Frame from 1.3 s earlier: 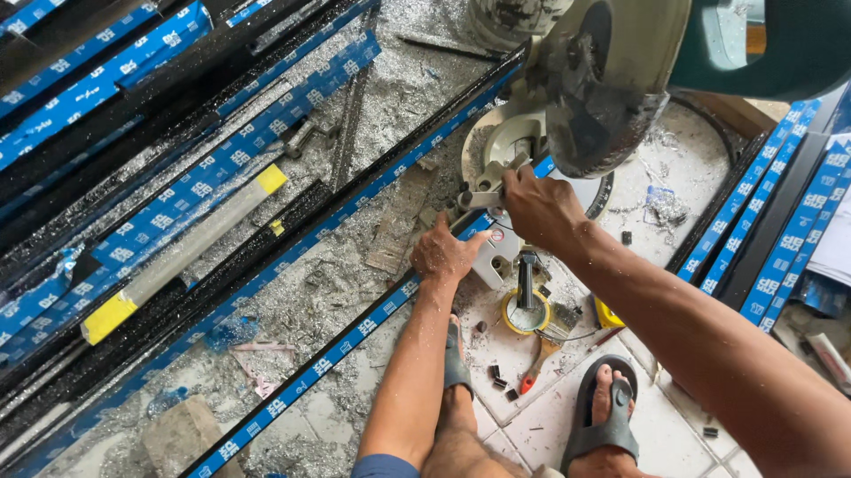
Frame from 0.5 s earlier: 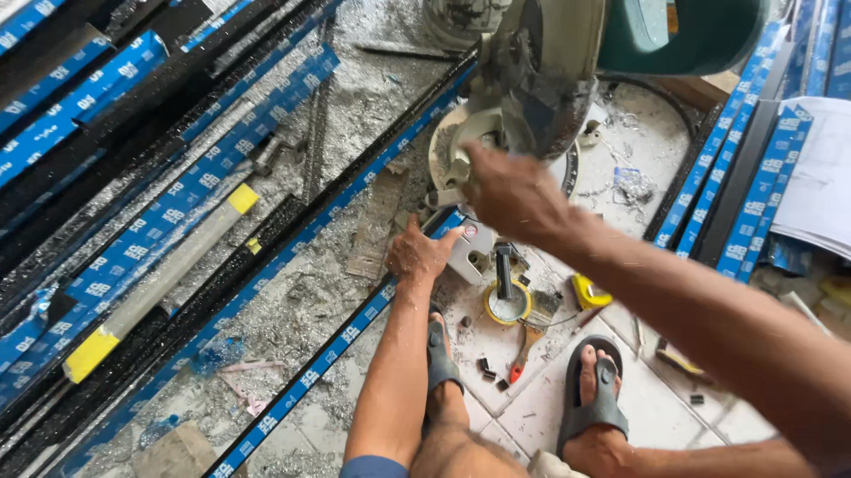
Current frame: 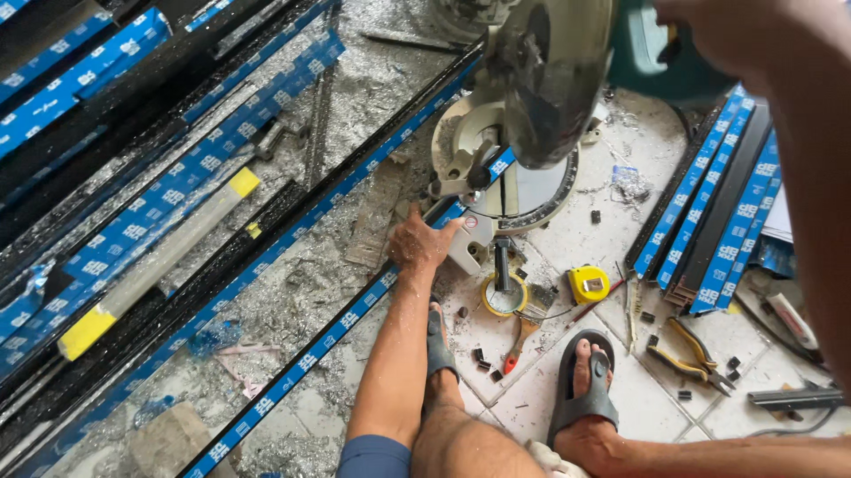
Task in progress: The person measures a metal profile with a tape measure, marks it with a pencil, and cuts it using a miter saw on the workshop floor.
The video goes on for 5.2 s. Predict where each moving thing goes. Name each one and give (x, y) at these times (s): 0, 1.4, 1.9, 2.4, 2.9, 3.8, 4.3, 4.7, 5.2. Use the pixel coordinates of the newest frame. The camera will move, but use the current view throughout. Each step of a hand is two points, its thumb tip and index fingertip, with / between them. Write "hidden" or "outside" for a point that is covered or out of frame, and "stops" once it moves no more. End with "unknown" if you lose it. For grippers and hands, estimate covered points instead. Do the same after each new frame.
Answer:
long black metal profile with blue film: (339, 328) (298, 371) (304, 363) (318, 350) (335, 338) (332, 341) (327, 346) (344, 329) (358, 318)
miter saw with teal handle: (578, 66) (543, 119) (541, 117) (553, 118) (566, 121) (571, 130) (570, 133) (611, 88) (683, 8)
right hand: (649, 14)/(677, 31) (595, 193)/(645, 122) (595, 195)/(646, 122) (595, 198)/(647, 131) (593, 207)/(648, 149) (578, 217)/(626, 174) (573, 216)/(621, 174) unknown

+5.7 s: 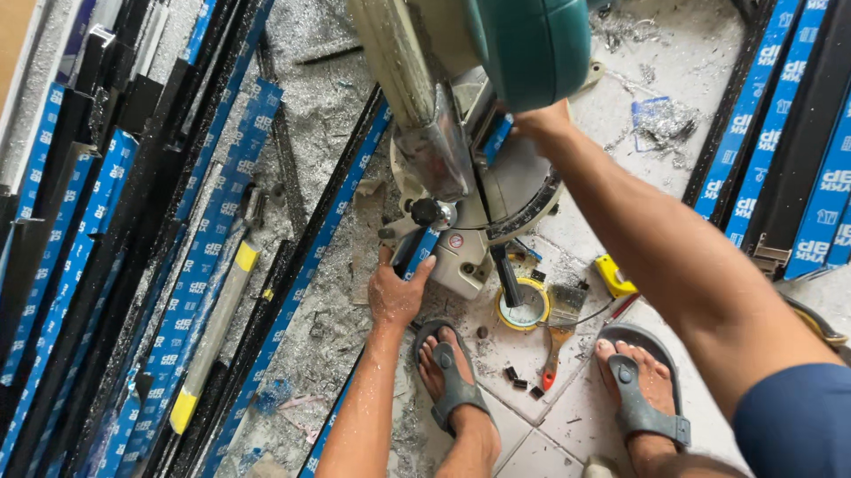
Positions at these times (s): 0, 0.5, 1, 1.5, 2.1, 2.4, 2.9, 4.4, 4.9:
long black metal profile with blue film: (348, 388) (393, 295) (381, 317) (378, 318) (379, 320) (380, 315) (377, 318) (385, 315) (373, 326)
short black metal profile with blue film: (497, 134) (843, 57) outside outside outside outside outside (850, 128) (850, 128)
left hand: (435, 256)/(389, 249) (407, 293)/(389, 285) (381, 319)/(377, 328) (380, 319)/(376, 327) (382, 319)/(377, 330) (381, 317)/(376, 329) (381, 318)/(376, 329) (390, 299)/(392, 315) (391, 300)/(390, 322)
right hand: (501, 106)/(513, 97) (791, 136)/(830, 105) (849, 204)/outside (845, 200)/outside outside (809, 198)/outside (838, 192)/outside (439, 223)/(425, 213) (433, 231)/(422, 228)

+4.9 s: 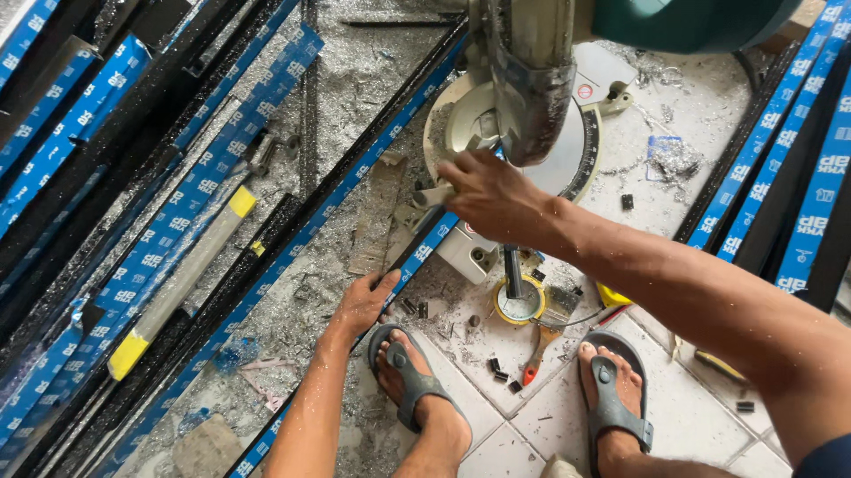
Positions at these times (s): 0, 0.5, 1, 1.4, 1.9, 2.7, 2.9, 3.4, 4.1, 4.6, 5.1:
long black metal profile with blue film: (375, 295) (360, 331) (346, 370) (337, 384) (314, 400) (340, 349) (340, 344) (336, 335) (334, 343) (337, 348) (344, 338)
left hand: (400, 271)/(391, 295) (403, 272)/(393, 292) (428, 307)/(396, 309) (419, 309)/(396, 309) (414, 299)/(408, 303) (425, 277)/(393, 264) (433, 264)/(403, 241) (437, 252)/(411, 225) (445, 246)/(416, 229) (445, 244)/(416, 224) (446, 239)/(414, 218)
right hand: (467, 207)/(458, 202) (437, 204)/(434, 194) (442, 292)/(426, 270) (423, 299)/(429, 267) (402, 308)/(403, 283) (453, 273)/(450, 219) (446, 258)/(462, 211) (458, 250)/(464, 212) (464, 231)/(483, 186) (481, 224)/(493, 200) (439, 187)/(483, 171)

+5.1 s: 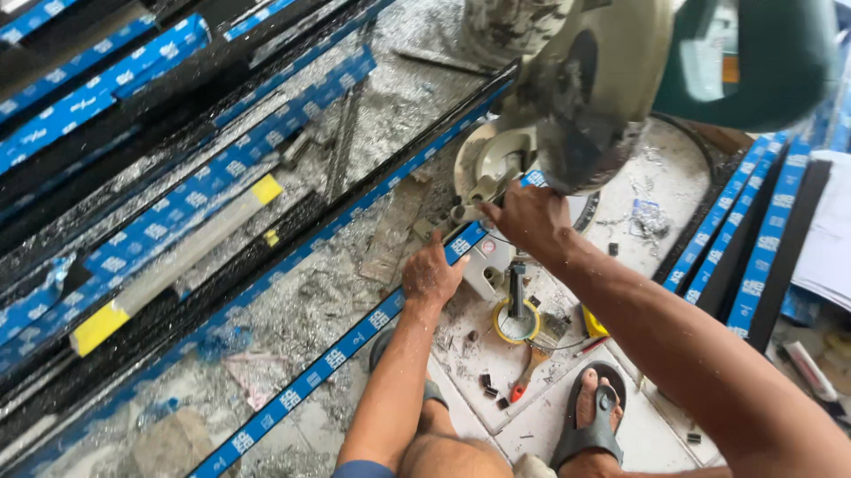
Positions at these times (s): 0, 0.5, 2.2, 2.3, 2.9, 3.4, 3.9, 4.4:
long black metal profile with blue film: (355, 337) (359, 336) (369, 331) (365, 337) (349, 356) (378, 326) (375, 323) (378, 318)
miter saw with teal handle: (618, 80) (618, 80) (616, 67) (607, 76) (595, 150) (602, 143) (602, 151) (597, 152)
right hand: (478, 207)/(514, 201) (487, 219)/(501, 200) (715, 26)/(709, 37) (719, 57)/(699, 94) (642, 230)/(708, 157) (628, 239)/(686, 180) (622, 240)/(685, 185) (618, 242)/(680, 189)

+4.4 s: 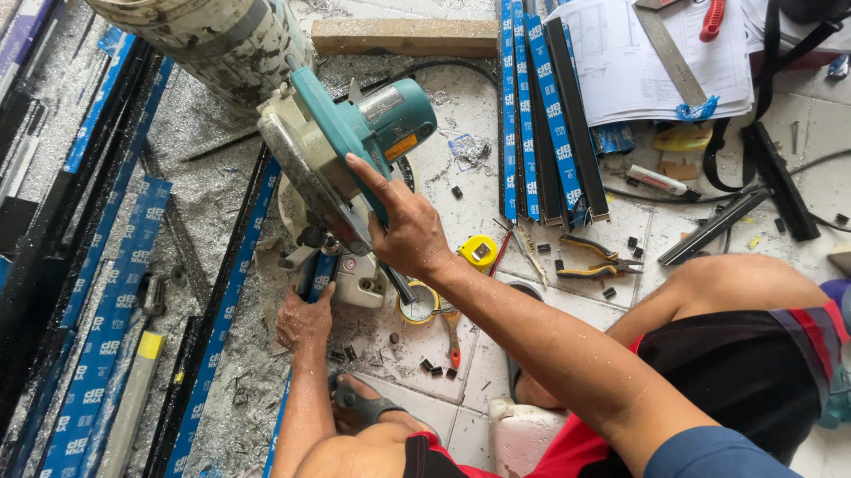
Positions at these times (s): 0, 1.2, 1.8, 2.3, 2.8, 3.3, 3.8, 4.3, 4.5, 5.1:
long black metal profile with blue film: (289, 382) (286, 390) (284, 391) (282, 406) (281, 420) (282, 412) (281, 405) (285, 403) (287, 411) (282, 439)
miter saw with teal handle: (330, 149) (336, 162) (334, 163) (328, 168) (273, 117) (230, 98) (230, 98) (230, 98) (248, 99) (267, 164)
right hand: (373, 214)/(355, 157) (386, 232)/(374, 188) (388, 234)/(376, 194) (390, 241)/(380, 206) (268, 103)/(243, 16) (363, 187)/(369, 179) (365, 287)/(357, 279) (137, 73)/outside (257, 55)/outside (343, 188)/(298, 114)

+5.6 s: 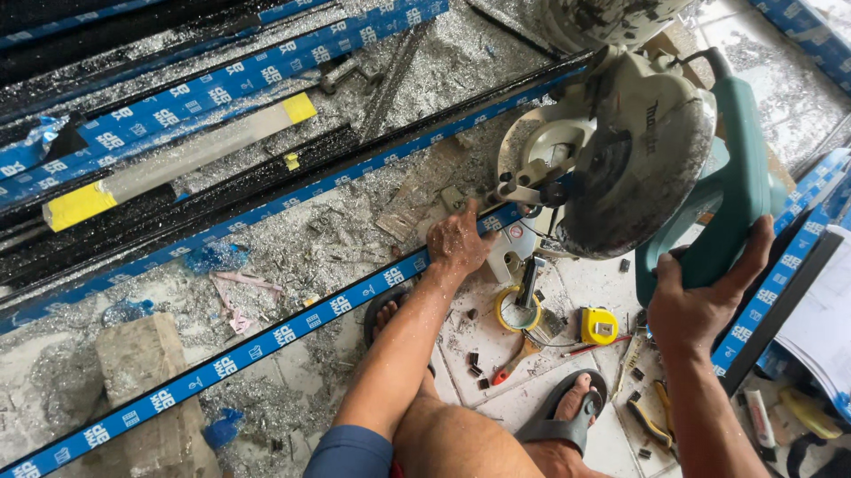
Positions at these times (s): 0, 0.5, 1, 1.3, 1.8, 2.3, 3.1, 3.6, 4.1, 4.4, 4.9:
long black metal profile with blue film: (319, 316) (313, 320) (344, 303) (360, 293) (362, 295) (384, 295) (410, 286) (385, 321) (388, 304) (385, 307) (452, 267)
miter saw with teal handle: (658, 166) (634, 171) (724, 135) (755, 94) (714, 108) stops
left hand: (496, 233)/(471, 199) (497, 233)/(472, 199) (501, 233)/(472, 205) (498, 233)/(464, 203) (498, 238)/(459, 203) (491, 247)/(461, 226) (477, 251)/(455, 239) (503, 273)/(473, 279) (474, 288)/(451, 270) (473, 284)/(458, 268) (393, 305)/(379, 292)
right hand: (672, 261)/(766, 221) (624, 276)/(694, 262) (740, 203)/outside outside outside (536, 200)/(541, 189) (512, 246)/(509, 249) (521, 271)/(513, 255) (501, 275)/(506, 253) (501, 275)/(512, 252) (641, 207)/(645, 170)

